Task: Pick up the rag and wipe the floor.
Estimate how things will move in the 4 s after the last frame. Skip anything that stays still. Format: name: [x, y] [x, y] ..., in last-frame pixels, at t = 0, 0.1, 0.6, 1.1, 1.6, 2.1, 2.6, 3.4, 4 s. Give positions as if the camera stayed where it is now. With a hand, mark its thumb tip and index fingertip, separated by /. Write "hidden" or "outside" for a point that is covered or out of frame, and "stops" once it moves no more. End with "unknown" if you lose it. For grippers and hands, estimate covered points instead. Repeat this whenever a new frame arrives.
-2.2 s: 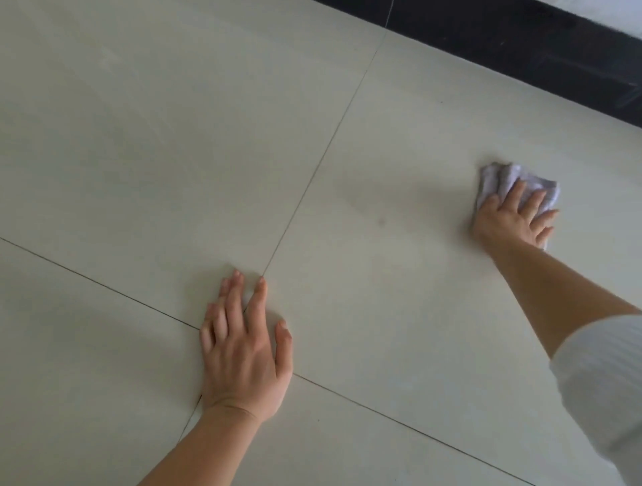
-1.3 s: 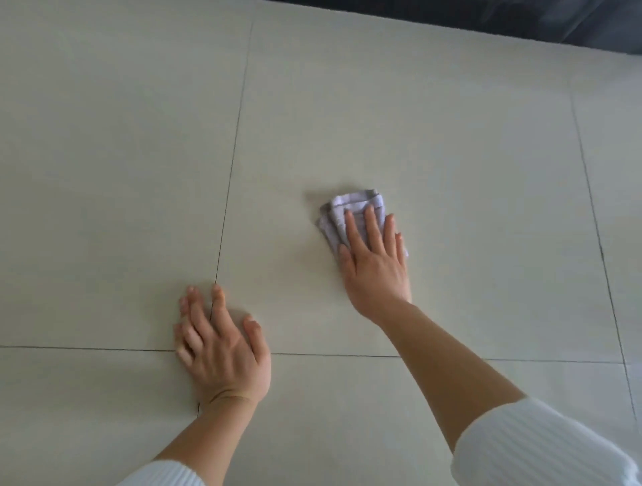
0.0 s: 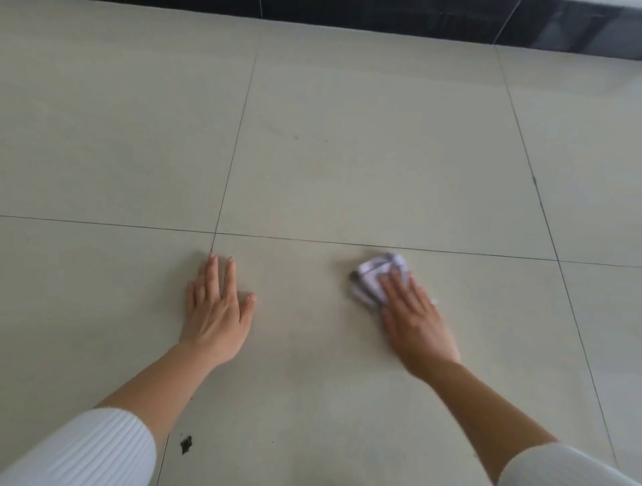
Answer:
folded grey-lilac rag: [385, 285] [445, 284] [249, 336] [301, 244] [245, 232] [151, 275] [239, 161] [128, 228] [102, 182]
left hand: [249, 291]/[226, 257] [244, 315]/[217, 276] [205, 310]/[187, 269] [131, 282]/[105, 252] [126, 266]/[107, 238] [101, 250]/[97, 232] [66, 221]/[51, 201] [65, 221]/[56, 206] [55, 220]/[57, 205]
right hand: [384, 306]/[385, 282] [434, 293]/[443, 269] [258, 363]/[247, 336] [285, 254]/[297, 231] [248, 243]/[247, 215] [150, 300]/[144, 276] [232, 168]/[245, 146] [127, 242]/[136, 221] [99, 201]/[97, 185]

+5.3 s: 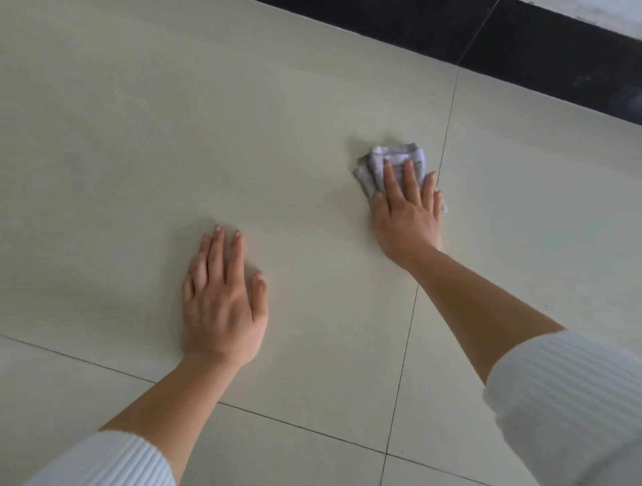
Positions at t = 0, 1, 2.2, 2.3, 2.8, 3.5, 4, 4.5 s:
folded grey-lilac rag: [396, 180] [294, 182] [399, 190] [352, 206] [428, 328] [392, 403] outside [314, 336]
left hand: [255, 274]/[233, 236] [254, 276]/[230, 236] [255, 275]/[234, 236] [250, 274]/[234, 233] [171, 410]/[150, 357] [178, 447]/[147, 389] [194, 422]/[160, 361] [105, 407]/[89, 344]
right hand: [379, 192]/[385, 161] [295, 209]/[285, 177] [386, 203]/[392, 171] [336, 223]/[341, 188] [429, 349]/[428, 301] [400, 433]/[383, 383] outside [293, 356]/[303, 310]

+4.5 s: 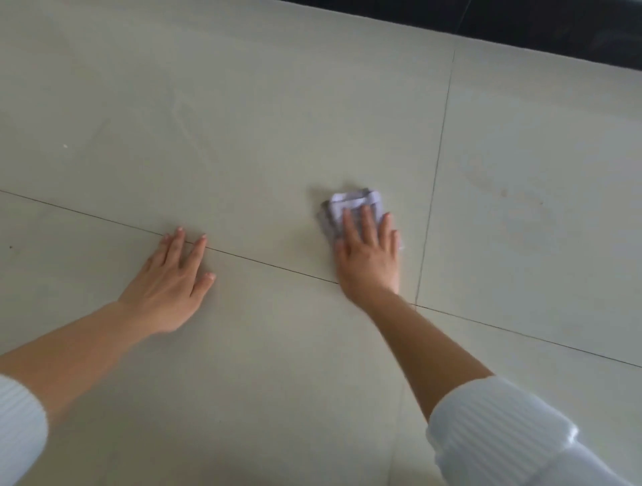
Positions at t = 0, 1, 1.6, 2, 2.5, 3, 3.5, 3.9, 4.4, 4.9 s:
folded grey-lilac rag: [355, 221] [230, 277] [211, 198] [329, 100] [217, 139] [227, 71] [250, 175] [214, 178] [293, 259] [199, 334]
left hand: [210, 270]/[197, 230] [143, 257]/[162, 230] [137, 193]/[138, 179] [164, 167]/[158, 148] [164, 168]/[158, 150] [165, 168]/[158, 149] [166, 168]/[160, 150] [165, 169]/[159, 147] [177, 233]/[163, 197] [132, 323]/[126, 277]
right hand: [341, 234]/[345, 205] [242, 291]/[231, 274] [222, 220]/[205, 200] [318, 110]/[329, 89] [224, 154]/[215, 141] [217, 82]/[222, 64] [248, 193]/[251, 169] [204, 191]/[209, 164] [294, 277]/[293, 240] [193, 363]/[188, 327]

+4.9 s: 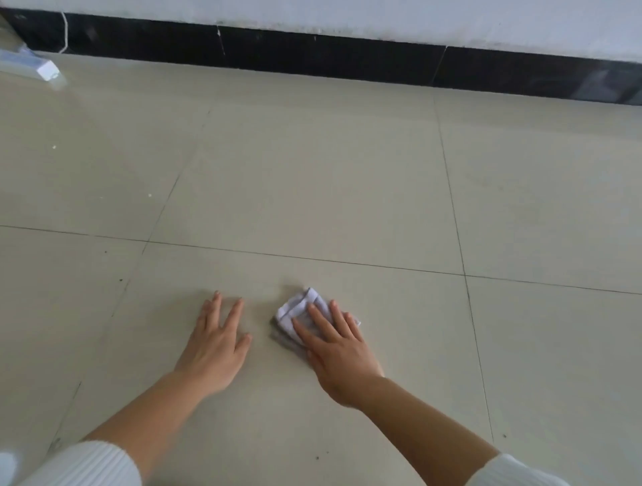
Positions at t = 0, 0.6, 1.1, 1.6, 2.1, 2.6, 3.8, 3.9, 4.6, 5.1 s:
folded grey-lilac rag: [307, 324] [300, 273] [326, 353] [464, 350] [356, 361] [366, 354] hidden hidden hidden hidden
left hand: [248, 325]/[234, 289] [199, 334]/[190, 308] [250, 327]/[230, 301] [303, 341]/[286, 302] [294, 340]/[285, 305] [298, 343]/[285, 316] unknown
right hand: [309, 347]/[295, 320] [291, 288]/[291, 260] [335, 377]/[322, 350] [446, 359]/[454, 329] [364, 364]/[356, 337] [397, 345]/[398, 337] unknown

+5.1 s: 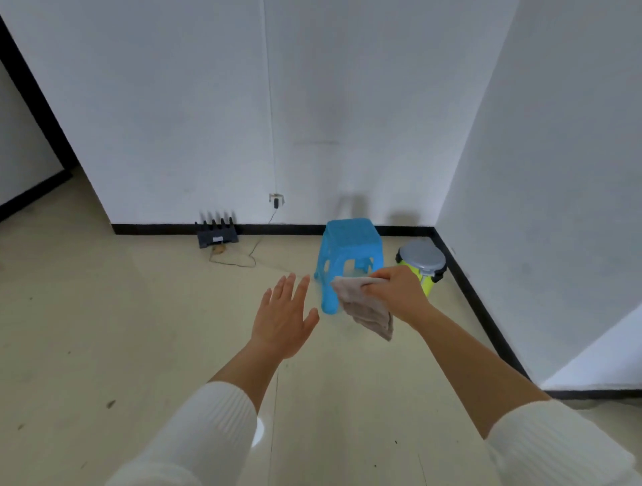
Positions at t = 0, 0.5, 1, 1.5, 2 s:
folded grey-lilac rag: [365, 305] [399, 220] [387, 196] [362, 206] [355, 230]
left hand: [316, 304]/[305, 270] [368, 217]/[358, 203] [362, 199]/[354, 193] [351, 205]/[341, 212] [351, 221]/[340, 230]
right hand: [365, 285]/[363, 292] [397, 208]/[398, 215] [386, 185]/[389, 194] [361, 203]/[364, 206] [364, 231]/[365, 231]

